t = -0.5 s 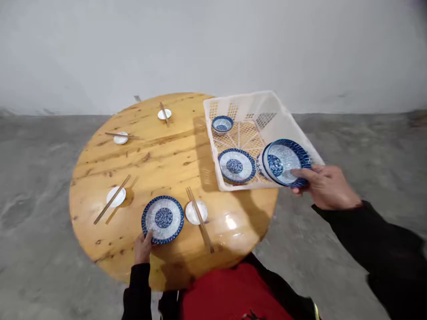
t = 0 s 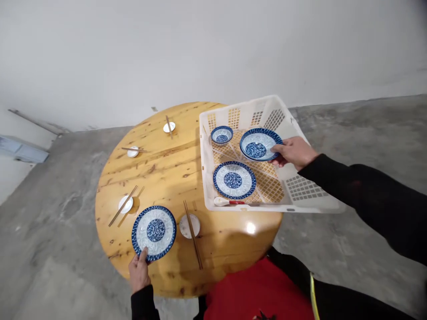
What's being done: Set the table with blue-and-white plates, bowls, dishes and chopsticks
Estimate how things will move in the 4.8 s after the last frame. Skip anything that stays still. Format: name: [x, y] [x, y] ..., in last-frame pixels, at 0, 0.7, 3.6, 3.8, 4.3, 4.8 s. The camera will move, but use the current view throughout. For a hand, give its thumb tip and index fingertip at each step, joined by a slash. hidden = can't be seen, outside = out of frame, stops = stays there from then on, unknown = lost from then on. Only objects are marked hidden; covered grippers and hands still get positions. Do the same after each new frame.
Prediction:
blue-and-white bowl: [261, 145] [222, 128] [225, 135] stops
blue-and-white plate: [154, 233] hidden [238, 180] [239, 180] [241, 181] [237, 183]
right hand: [269, 152]/[270, 154] [229, 132]/[230, 132] [249, 169]/[247, 170] [248, 169]/[248, 167] [250, 167]/[251, 162] [246, 216]/[245, 211]

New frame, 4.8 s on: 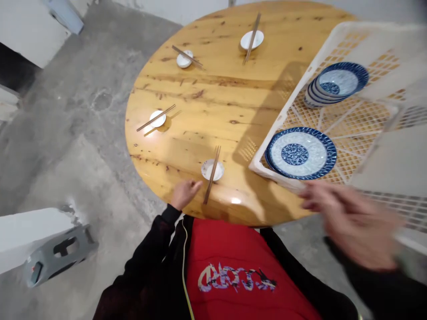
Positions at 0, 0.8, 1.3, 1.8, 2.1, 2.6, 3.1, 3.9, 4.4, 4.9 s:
wooden chopsticks: [212, 174] [212, 168] [229, 174] [222, 174] [202, 169] [175, 150] [177, 151] [173, 161] [160, 157] [135, 138]
wooden chopsticks: [156, 118] [156, 118] [156, 118] [160, 118] [161, 117] [178, 149] [177, 149] hidden hidden hidden
left hand: [200, 182]/[195, 191] [202, 183]/[203, 178] [147, 134]/[150, 130] [147, 128]/[147, 128] [149, 129]/[149, 131] [170, 168]/[166, 170] [168, 169]/[168, 172] [165, 181]/[159, 186] [142, 162]/[144, 168] [101, 135]/[108, 139]
right hand: [313, 188]/[304, 183] [208, 184]/[210, 191] [218, 185]/[219, 186] [214, 184]/[212, 189] [193, 180]/[193, 184] [169, 153]/[172, 159] [167, 159]/[169, 162] [161, 162]/[165, 165] [155, 152]/[159, 158] [130, 133]/[138, 138]

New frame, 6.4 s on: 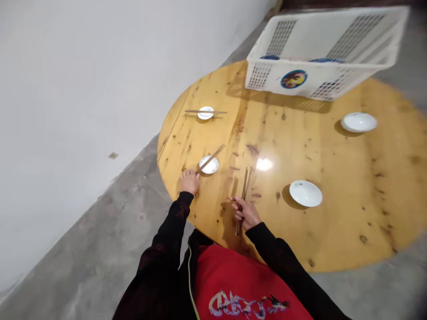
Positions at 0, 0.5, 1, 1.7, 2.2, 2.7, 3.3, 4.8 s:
wooden chopsticks: [244, 199] [243, 189] [248, 192] [248, 187] [239, 197] [234, 181] [254, 178] [247, 198]
wooden chopsticks: [209, 160] [239, 180] hidden hidden hidden hidden hidden hidden
left hand: [198, 175]/[194, 173] [225, 199]/[227, 204] [236, 212]/[233, 211] [213, 163]/[214, 166] [193, 114]/[196, 111] [196, 134]/[198, 138] [230, 188]/[232, 187] [253, 209]/[253, 203]
right hand: [233, 195]/[232, 201] [236, 185]/[233, 193] unknown

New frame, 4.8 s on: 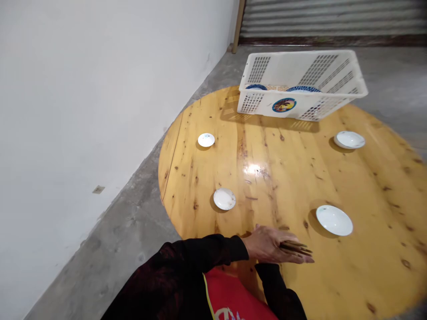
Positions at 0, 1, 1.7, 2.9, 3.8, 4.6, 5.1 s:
wooden chopsticks: [291, 247] [305, 262] [310, 254] [375, 229] [320, 237] [311, 216] [365, 289]
small white dish: [206, 140] [209, 138] [226, 194] [231, 196] [288, 219] [288, 220] [323, 278]
left hand: [309, 266]/[300, 253] [205, 141]/[206, 143] [217, 188]/[214, 194] [224, 196]/[223, 196] [272, 213]/[269, 211] [276, 215]/[271, 213] [316, 275]/[304, 268]

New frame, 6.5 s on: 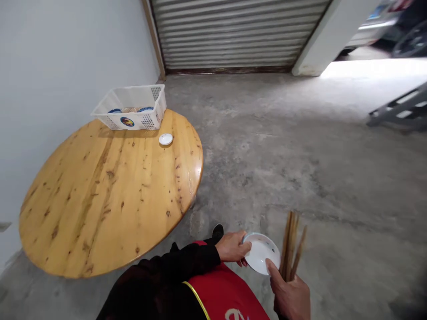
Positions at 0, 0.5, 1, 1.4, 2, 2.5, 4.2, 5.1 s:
wooden chopsticks: [291, 251] [290, 178] [254, 123] [212, 112] [177, 122] [162, 136] [135, 97] [137, 108]
small white dish: [261, 253] [272, 192] [247, 144] [202, 134] [169, 144] [170, 146] [136, 109] [139, 118]
left hand: [250, 248]/[252, 250] [263, 188]/[263, 190] [246, 145]/[243, 147] [202, 133]/[200, 137] [168, 146]/[169, 148] [168, 148]/[164, 152] [131, 109]/[137, 113] unknown
right hand: [273, 265]/[271, 262] [285, 205]/[276, 200] [254, 138]/[256, 145] [214, 122]/[213, 131] [184, 128]/[185, 133] [172, 141]/[174, 142] [140, 109]/[140, 106] [143, 117]/[143, 117]

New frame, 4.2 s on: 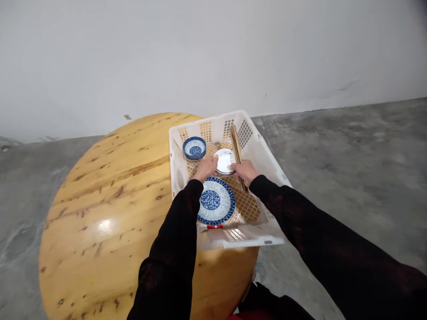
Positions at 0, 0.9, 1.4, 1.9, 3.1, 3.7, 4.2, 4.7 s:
wooden chopsticks: [238, 156] [233, 158] [233, 156] [234, 153] [244, 181] [247, 183] [249, 196] [249, 196]
right hand: [228, 168]/[232, 166] [227, 171]/[229, 169] [230, 174]/[232, 173] [230, 169]/[232, 167] [245, 195]/[247, 193] [249, 192]/[254, 186] [243, 191]/[250, 194] [239, 191]/[243, 194]

